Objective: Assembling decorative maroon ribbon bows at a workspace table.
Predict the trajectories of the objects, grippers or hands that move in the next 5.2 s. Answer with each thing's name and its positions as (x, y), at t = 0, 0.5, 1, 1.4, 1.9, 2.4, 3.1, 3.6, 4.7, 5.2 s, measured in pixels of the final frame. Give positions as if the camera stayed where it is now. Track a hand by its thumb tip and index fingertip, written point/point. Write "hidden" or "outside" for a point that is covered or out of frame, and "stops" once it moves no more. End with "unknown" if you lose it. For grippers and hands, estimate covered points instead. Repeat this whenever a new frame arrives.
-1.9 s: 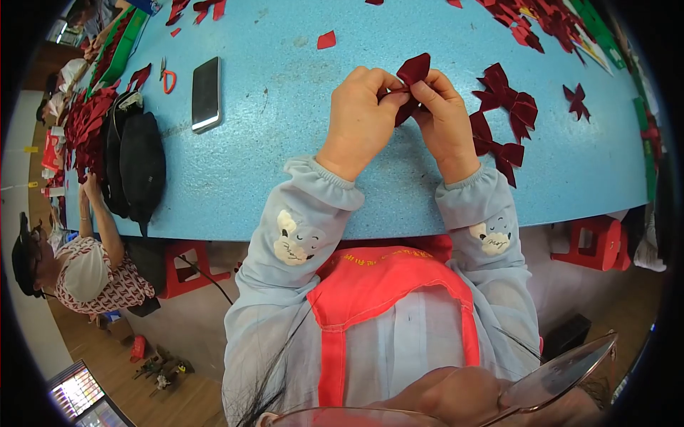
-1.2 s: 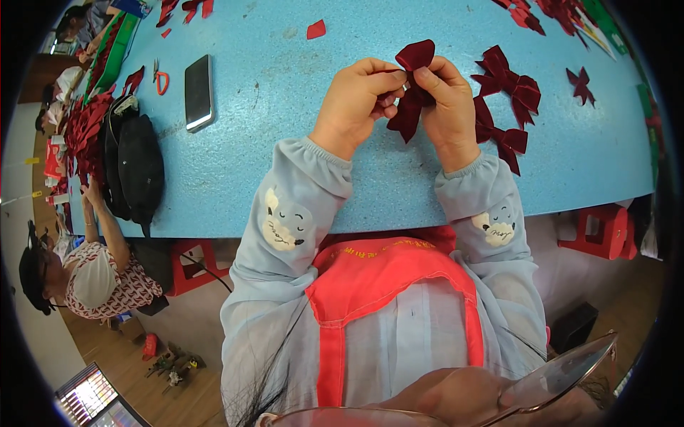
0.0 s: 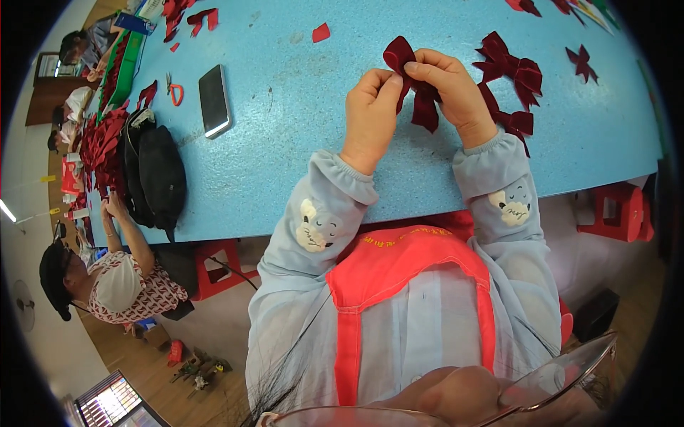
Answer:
maroon velvet ribbon bow: (409, 77) (409, 92) (387, 75) (396, 87) (402, 93) (383, 82) (384, 83) (396, 81) stops
left hand: (398, 77)/(404, 84) (406, 93)/(413, 99) (385, 92)/(384, 95) (379, 94)/(384, 81) (389, 101)/(403, 94) (384, 127)/(385, 106) (366, 110)/(358, 98) (383, 86)/(380, 84) (393, 87)/(393, 87) (385, 76)/(386, 83)
right hand: (410, 66)/(408, 70) (409, 78)/(406, 81) (410, 78)/(402, 72) (433, 100)/(429, 84) (443, 120)/(431, 109) (421, 120)/(408, 100) (404, 87)/(397, 71) (403, 88)/(401, 73) (400, 77)/(399, 75) (399, 78)/(397, 76)

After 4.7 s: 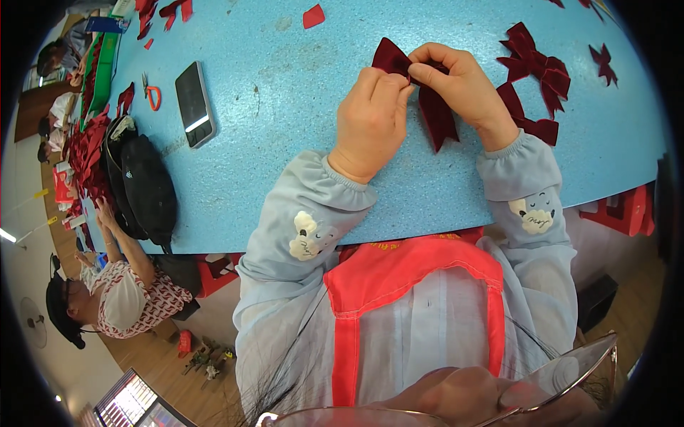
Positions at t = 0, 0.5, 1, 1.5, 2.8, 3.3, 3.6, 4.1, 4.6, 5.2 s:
maroon velvet ribbon bow: (413, 81) (407, 80) (415, 72) (426, 70) (389, 81) (401, 82) (399, 84) (393, 88) (394, 79) (393, 81)
left hand: (406, 88)/(407, 88) (395, 71)/(395, 78) (409, 67)/(419, 86) (367, 82)/(373, 102) (384, 64)/(392, 64) (397, 75)/(398, 70) (391, 76)/(395, 74) (387, 67)/(397, 63) stops
right hand: (414, 73)/(411, 69) (412, 74)/(410, 70) (421, 64)/(417, 64) (434, 64)/(433, 66) (403, 74)/(404, 79) (411, 83)/(418, 89) (411, 85)/(412, 82) (416, 90)/(413, 80) (422, 75)/(420, 78) (414, 81)/(416, 81)

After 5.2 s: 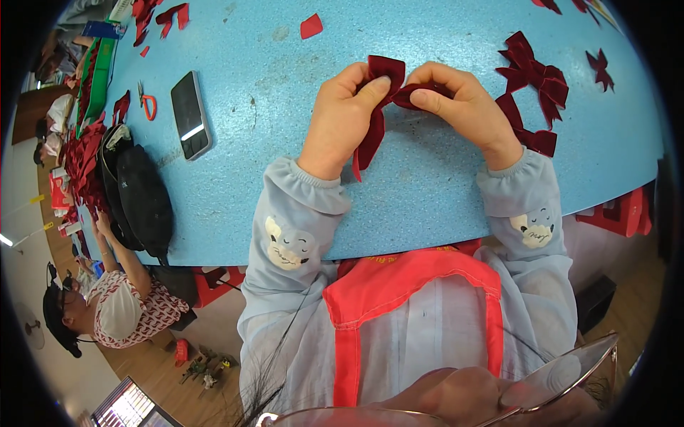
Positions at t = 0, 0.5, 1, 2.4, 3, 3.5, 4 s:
maroon velvet ribbon bow: (391, 94) (399, 97) (406, 86) (421, 93) (408, 99) (424, 108) (424, 115)
left hand: (387, 78)/(394, 75) (388, 127)/(389, 114) (402, 125)/(406, 107) (416, 97)/(411, 92) (403, 93)/(407, 99) (417, 109)/(417, 111) (419, 112)/(421, 115)
right hand: (412, 94)/(414, 94) (427, 87)/(434, 75) (430, 60)/(429, 52) (432, 72)/(432, 69) (448, 73)/(440, 59) (438, 98)/(435, 86) (432, 111)/(441, 101)

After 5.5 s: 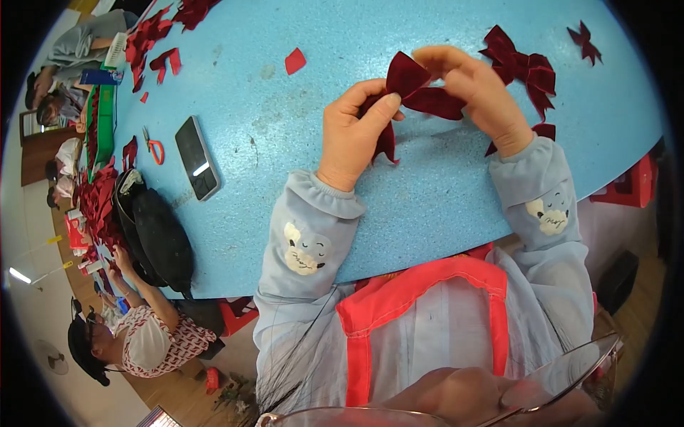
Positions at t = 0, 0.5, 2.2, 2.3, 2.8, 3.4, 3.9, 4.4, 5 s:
maroon velvet ribbon bow: (405, 94) (406, 78) (406, 76) (405, 78) (400, 78) (408, 70) (403, 69) (398, 74) (404, 71)
left hand: (401, 103)/(401, 93) (376, 98)/(371, 77) (385, 83)/(393, 81) (389, 84)/(396, 83) (392, 86)/(393, 97) (381, 81)/(393, 95) (398, 88)/(397, 86) (391, 81)/(393, 84) (400, 78)/(404, 85)
right hand: (435, 75)/(423, 61) (428, 60)/(418, 55) (415, 75)/(410, 76) (418, 73)/(411, 73) (426, 57)/(414, 56) (428, 55)/(417, 53) (412, 72)/(407, 68) (407, 80)/(407, 77) (417, 70)/(410, 69)

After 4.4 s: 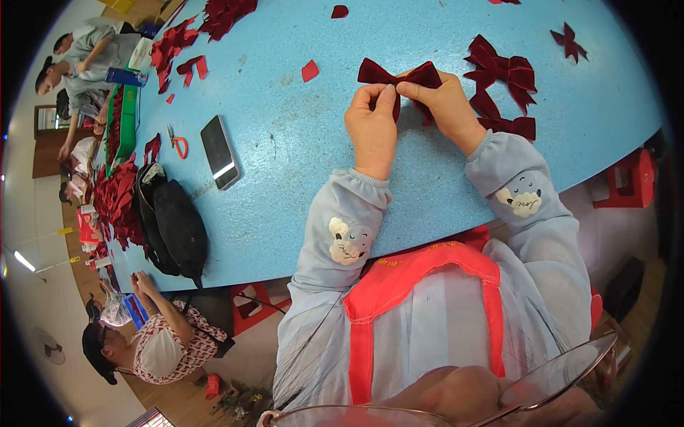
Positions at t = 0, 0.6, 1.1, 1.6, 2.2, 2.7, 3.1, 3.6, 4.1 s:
maroon velvet ribbon bow: (397, 81) (402, 79) (408, 82) (410, 78) (413, 71) (399, 83) (399, 83) (391, 85) (392, 81)
left hand: (390, 87)/(393, 90) (398, 84)/(402, 90) (399, 83)/(404, 88) (411, 90)/(413, 90) (416, 141)/(413, 139) (375, 86)/(392, 82) (394, 87)/(396, 85) (383, 86)/(382, 82) (389, 86)/(390, 91)
right hand: (403, 86)/(404, 84) (411, 77)/(407, 77) (411, 82)/(406, 74) (423, 64)/(408, 66) (424, 58)/(405, 63) (412, 67)/(395, 72) (413, 68)/(396, 71) (403, 90)/(395, 79) (399, 81)/(397, 82)

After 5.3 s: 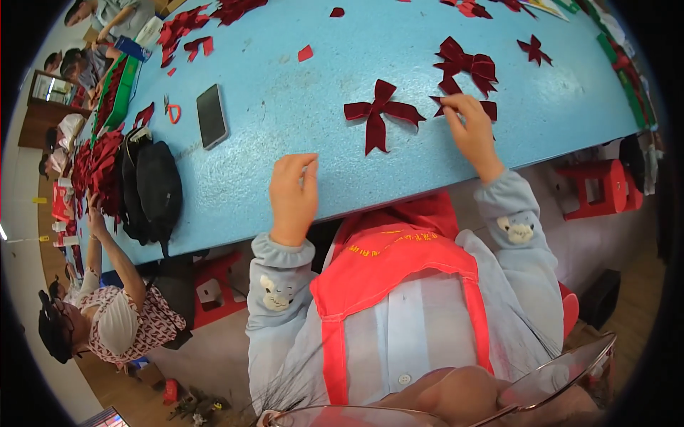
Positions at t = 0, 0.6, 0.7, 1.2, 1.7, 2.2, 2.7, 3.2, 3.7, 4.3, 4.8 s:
maroon velvet ribbon bow: (378, 108) (373, 111) (373, 109) (376, 111) (377, 107) (377, 107) (383, 106) (382, 107) (385, 104) (381, 97) (398, 94)
left hand: (319, 163)/(319, 153) (388, 157)/(374, 115) (379, 161)/(364, 117) (390, 148)/(376, 101) (354, 217)/(334, 182) (353, 205)/(342, 175) (379, 111)/(379, 99) (378, 114)/(380, 104) (380, 113)/(383, 103) (380, 107)/(378, 94) (399, 98)/(398, 95)
right hand: (449, 107)/(447, 98) (389, 136)/(380, 99) unknown

